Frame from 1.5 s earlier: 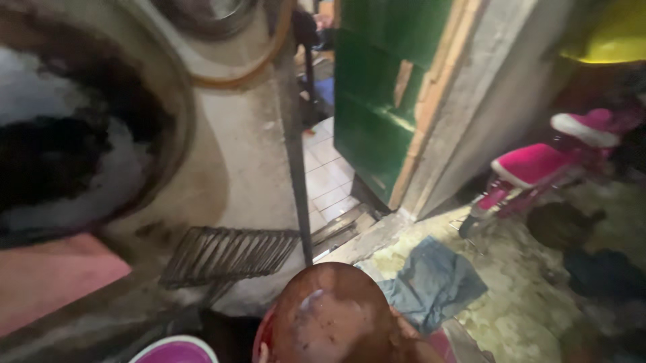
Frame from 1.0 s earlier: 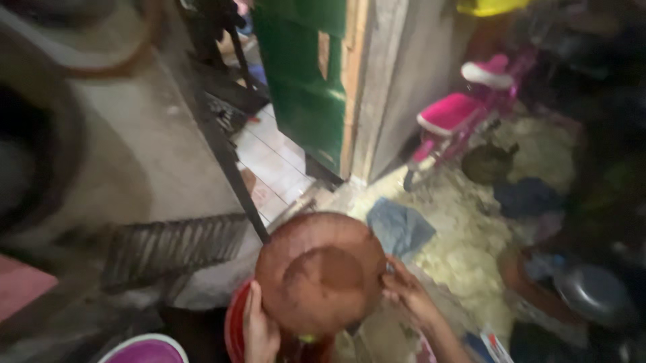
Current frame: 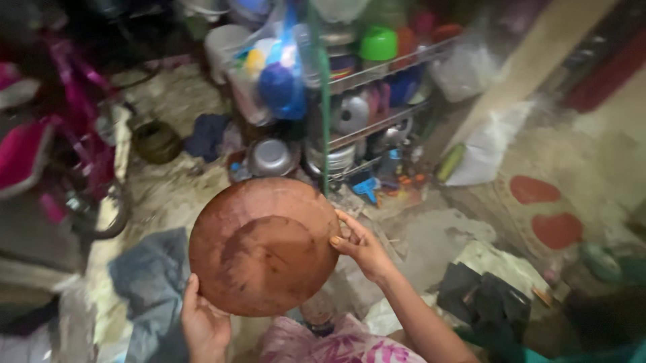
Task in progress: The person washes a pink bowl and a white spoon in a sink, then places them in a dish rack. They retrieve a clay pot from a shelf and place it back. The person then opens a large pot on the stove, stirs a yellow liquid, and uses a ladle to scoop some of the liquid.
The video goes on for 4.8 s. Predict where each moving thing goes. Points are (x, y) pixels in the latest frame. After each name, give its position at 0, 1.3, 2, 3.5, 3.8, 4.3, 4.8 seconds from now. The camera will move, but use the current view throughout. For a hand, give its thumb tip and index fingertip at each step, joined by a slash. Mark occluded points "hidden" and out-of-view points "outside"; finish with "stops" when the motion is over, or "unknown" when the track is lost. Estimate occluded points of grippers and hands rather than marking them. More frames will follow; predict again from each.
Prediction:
brown clay pot: (264, 246) (486, 98) (453, 133) (399, 146) (398, 142) (394, 139) (394, 136)
left hand: (191, 281)/(206, 265) (406, 116)/(416, 118) (395, 162)/(398, 162) (367, 158)/(370, 157) (367, 150)/(369, 149) (366, 145)/(368, 143) (377, 143)/(366, 143)
right hand: (332, 241)/(330, 212) (520, 127)/(520, 116) (478, 140)/(473, 136) (413, 142)/(410, 140) (411, 133)/(405, 129) (408, 126)/(403, 125) (407, 123)/(402, 122)

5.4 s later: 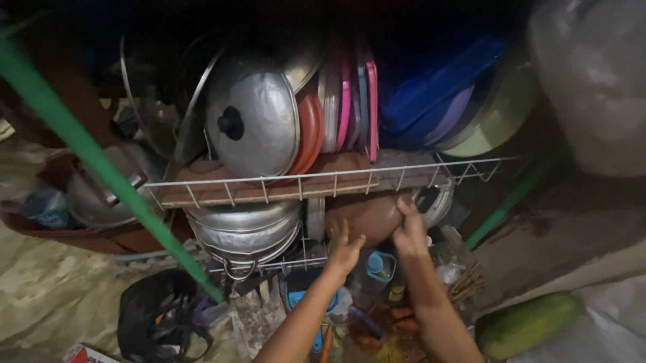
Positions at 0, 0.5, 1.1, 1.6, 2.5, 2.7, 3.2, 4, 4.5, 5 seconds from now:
brown clay pot: (367, 216) (351, 219) (351, 216) (354, 214) (348, 215) (348, 212) (348, 212) hidden hidden hidden
left hand: (364, 237)/(342, 217) (359, 243)/(338, 226) (355, 246)/(345, 220) (342, 239)/(328, 214) (349, 237)/(335, 219) (345, 235)/(332, 217) (362, 254)/(334, 209) (327, 226)/(291, 194) (363, 191)/(294, 128) unknown
right hand: (400, 201)/(400, 189) (368, 204)/(374, 198) (370, 216)/(364, 204) (364, 225)/(359, 205) (352, 230)/(355, 207) (354, 234)/(356, 210) (389, 252)/(416, 198) (348, 237)/(368, 194) (411, 212)/(431, 154) unknown

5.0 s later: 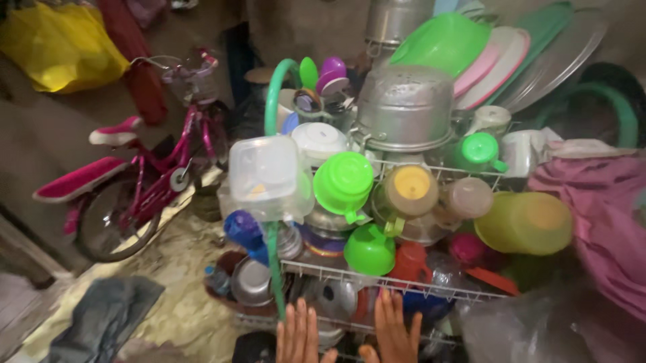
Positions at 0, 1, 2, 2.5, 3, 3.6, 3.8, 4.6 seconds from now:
left hand: (330, 342)/(309, 314) outside unknown
right hand: (364, 339)/(382, 303) outside outside unknown

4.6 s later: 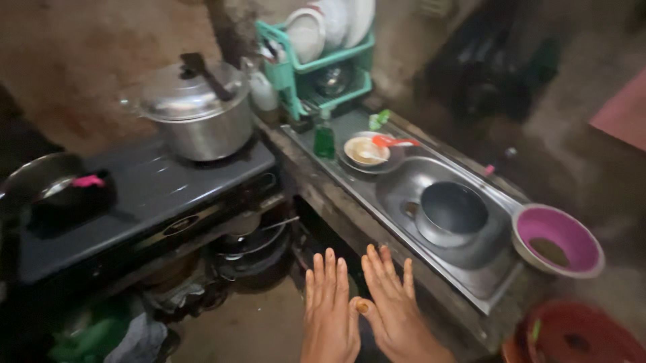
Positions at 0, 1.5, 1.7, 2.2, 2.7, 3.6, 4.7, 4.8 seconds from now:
large aluminum pot lid: (189, 89) (189, 89) (189, 89) (189, 89) (189, 89) (168, 54) (145, 7) outside
black spatula: (207, 76) (207, 76) (207, 76) (207, 76) (207, 76) (204, 69) (245, 33) (237, 45)
left hand: (354, 302)/(339, 262) (262, 213)/(243, 188) (217, 206)/(196, 182) (166, 194)/(149, 170) (181, 112)/(171, 88) (195, 68)/(188, 61) (140, 29)/(138, 25) (106, 20)/(100, 13)
right hand: (363, 301)/(369, 258) (270, 211)/(264, 179) (226, 205)/(220, 174) (171, 192)/(167, 165) (183, 108)/(179, 79) (213, 91)/(213, 72) (253, 59)/(255, 41) (253, 68)/(253, 51)

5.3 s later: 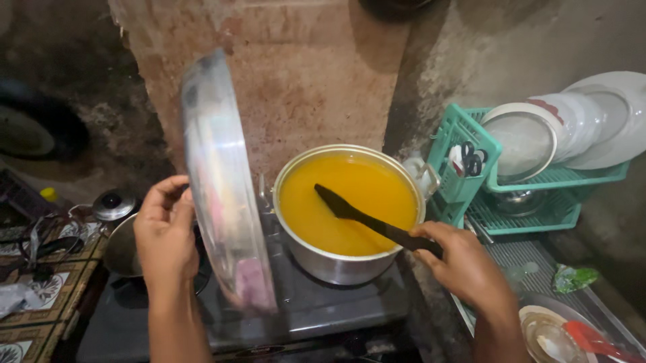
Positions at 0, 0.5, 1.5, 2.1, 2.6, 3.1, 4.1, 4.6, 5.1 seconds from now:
large aluminum pot lid: (226, 184) (217, 216) (225, 237) (230, 240) (238, 238) (238, 237) (246, 243) (253, 242) (255, 244)
black spatula: (373, 223) (374, 236) (375, 241) (376, 220) (412, 225) (394, 243) (360, 212) (406, 220) (401, 241)
left hand: (192, 191)/(187, 180) (193, 236)/(184, 223) (195, 252)/(187, 241) (195, 253)/(192, 240) (203, 250)/(201, 237) (203, 247)/(201, 236) (209, 247)/(205, 236) (217, 246)/(212, 236) (221, 246)/(217, 236)
right hand: (417, 253)/(414, 230) (399, 248)/(408, 219) (378, 243)/(380, 232) (378, 222)/(382, 211) (412, 224)/(415, 213) (397, 237)/(399, 229) (360, 212)/(364, 204) (405, 218)/(409, 208) (398, 235)/(401, 225)

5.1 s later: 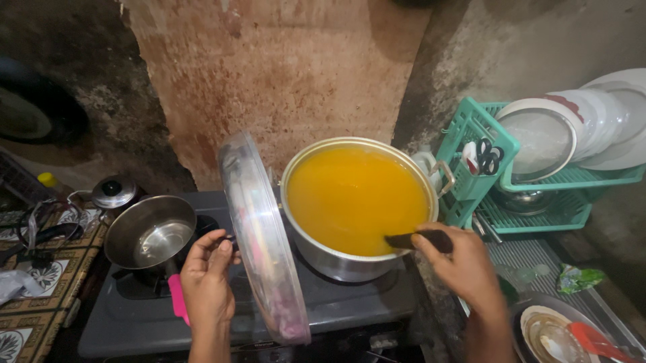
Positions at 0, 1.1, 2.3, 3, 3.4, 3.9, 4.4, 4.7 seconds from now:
large aluminum pot lid: (262, 240) (263, 239) (273, 241) (273, 237) (280, 239) (282, 242) (281, 238) (285, 235)
black spatula: (414, 241) (392, 208) (378, 235) (383, 202) (425, 214) (417, 238) (369, 225) (383, 212)
left hand: (228, 243)/(224, 232) (224, 242)/(219, 232) (235, 245)/(230, 234) (234, 243)/(229, 233) (241, 244)/(235, 233) (242, 247)/(237, 236) (241, 241)/(236, 231) (244, 238)/(239, 227)
right hand: (415, 238)/(418, 227) (395, 207)/(402, 202) (383, 231)/(386, 224) (385, 202)/(392, 195) (427, 213)/(431, 205) (421, 233)/(423, 227) (374, 227)/(376, 217) (387, 213)/(393, 204)

